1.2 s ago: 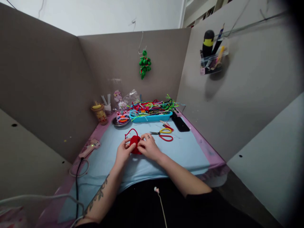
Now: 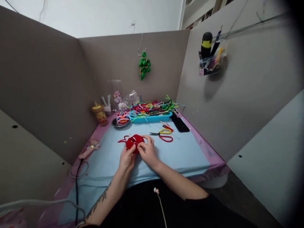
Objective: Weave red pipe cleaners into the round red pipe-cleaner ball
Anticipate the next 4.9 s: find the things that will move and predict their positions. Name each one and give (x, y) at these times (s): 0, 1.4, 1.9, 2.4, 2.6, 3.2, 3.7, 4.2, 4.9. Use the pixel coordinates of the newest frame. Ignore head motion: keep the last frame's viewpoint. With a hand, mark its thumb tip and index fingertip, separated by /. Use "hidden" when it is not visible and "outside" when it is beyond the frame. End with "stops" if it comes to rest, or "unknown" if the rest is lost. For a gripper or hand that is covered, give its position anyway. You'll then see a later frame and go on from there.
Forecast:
round red pipe-cleaner ball: (135, 143) (134, 138) (134, 138) (134, 138) (133, 137) (133, 139) (133, 139) (135, 138) (136, 137)
left hand: (136, 145)/(134, 141) (137, 143)/(133, 136) (137, 143)/(130, 135) (137, 143)/(130, 136) (136, 142)/(128, 135) (131, 138)/(132, 134) (133, 139)/(132, 135) (137, 142)/(136, 137) (139, 142)/(137, 138)
right hand: (139, 147)/(138, 148) (138, 142)/(135, 141) (138, 142)/(136, 142) (138, 142)/(136, 143) (138, 141)/(136, 139) (142, 139)/(141, 134) (141, 140)/(138, 139) stops

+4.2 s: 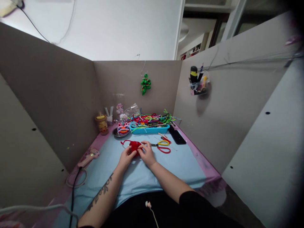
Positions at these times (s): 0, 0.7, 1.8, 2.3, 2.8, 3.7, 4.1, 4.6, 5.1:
round red pipe-cleaner ball: (135, 148) (136, 147) (134, 147) (132, 146) (132, 145) (136, 161) (134, 156) (136, 157) (133, 153)
left hand: (137, 151)/(136, 146) (139, 151)/(137, 148) (133, 145)/(133, 145) (128, 143)/(128, 141) (130, 142)/(131, 141) (138, 161)/(138, 163) (135, 154)/(136, 155) (135, 154)/(136, 157) (134, 149)/(134, 150)
right hand: (140, 149)/(138, 149) (140, 148)/(139, 150) (136, 152)/(133, 150) (135, 149)/(135, 148) (136, 150)/(135, 150) (149, 146)/(144, 147) (147, 142)/(147, 143) (139, 149)/(136, 153) (138, 150)/(139, 140)

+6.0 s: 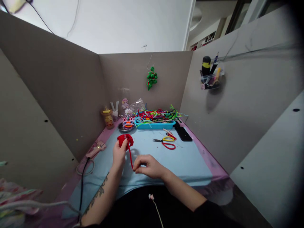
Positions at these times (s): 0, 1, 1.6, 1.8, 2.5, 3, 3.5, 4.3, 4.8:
round red pipe-cleaner ball: (125, 141) (138, 146) (139, 146) (138, 146) (137, 146) (132, 143) (138, 148) (139, 146) (141, 149)
left hand: (128, 139)/(128, 138) (138, 144)/(139, 144) (141, 147)/(142, 147) (142, 148)/(141, 147) (140, 147)/(140, 146) (137, 145)/(136, 147) (140, 145)/(139, 145) (142, 148)/(142, 149) (139, 145)/(142, 144)
right hand: (133, 170)/(134, 170) (144, 143)/(141, 144) (143, 143)/(141, 143) (142, 143)/(140, 144) (142, 146)/(140, 148) (137, 148)/(139, 153) (142, 146)/(139, 145) (143, 144)/(144, 147) (141, 145)/(143, 147)

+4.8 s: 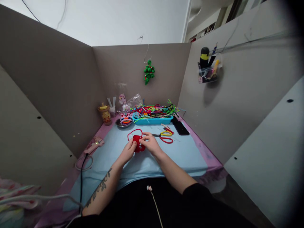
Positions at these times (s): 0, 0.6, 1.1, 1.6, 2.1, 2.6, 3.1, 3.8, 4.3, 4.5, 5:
round red pipe-cleaner ball: (138, 144) (136, 140) (135, 141) (137, 141) (136, 142) (137, 138) (137, 137) (138, 142) stops
left hand: (137, 141)/(140, 139) (135, 140)/(136, 138) (138, 142)/(137, 139) (138, 142)/(136, 139) (137, 142)/(135, 140) (138, 143)/(135, 139) (139, 143)/(136, 140) (142, 146)/(138, 141) (141, 149)/(137, 142) (140, 149)/(137, 144) (140, 147)/(140, 147)

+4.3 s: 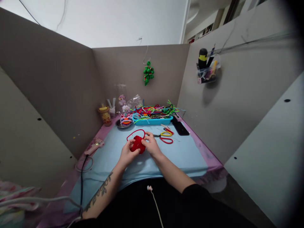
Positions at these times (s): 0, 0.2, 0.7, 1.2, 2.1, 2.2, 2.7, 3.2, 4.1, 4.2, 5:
round red pipe-cleaner ball: (138, 144) (137, 144) (139, 144) (138, 147) (135, 144) (134, 144) (136, 144) (139, 150) (140, 155) (139, 154) (137, 145)
left hand: (141, 150)/(137, 142) (140, 149)/(137, 145) (140, 147)/(140, 148) (141, 147)/(140, 144) (141, 147)/(140, 147) (140, 147)/(139, 148) (141, 149)/(140, 149) (139, 153)/(140, 152) (135, 157)/(138, 158) (135, 156)/(139, 155) (135, 148)/(138, 145)
right hand: (141, 140)/(143, 142) (140, 140)/(142, 143) (139, 139)/(142, 144) (139, 140)/(141, 143) (139, 143)/(139, 145) (139, 143)/(139, 145) (140, 142)/(140, 144) (147, 136)/(143, 134) (148, 138)/(143, 138) (149, 136)/(145, 136) (143, 137)/(141, 138)

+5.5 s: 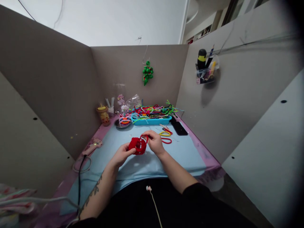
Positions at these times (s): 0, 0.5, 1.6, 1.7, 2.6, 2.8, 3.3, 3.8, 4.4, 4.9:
right hand: (143, 136)/(142, 136) (140, 139)/(139, 131) (141, 143)/(138, 144) (141, 142)/(139, 145) (141, 139)/(138, 136) (141, 139)/(139, 140) (141, 139)/(138, 135) (140, 149)/(138, 148) (140, 149)/(141, 149) (142, 143)/(143, 144)

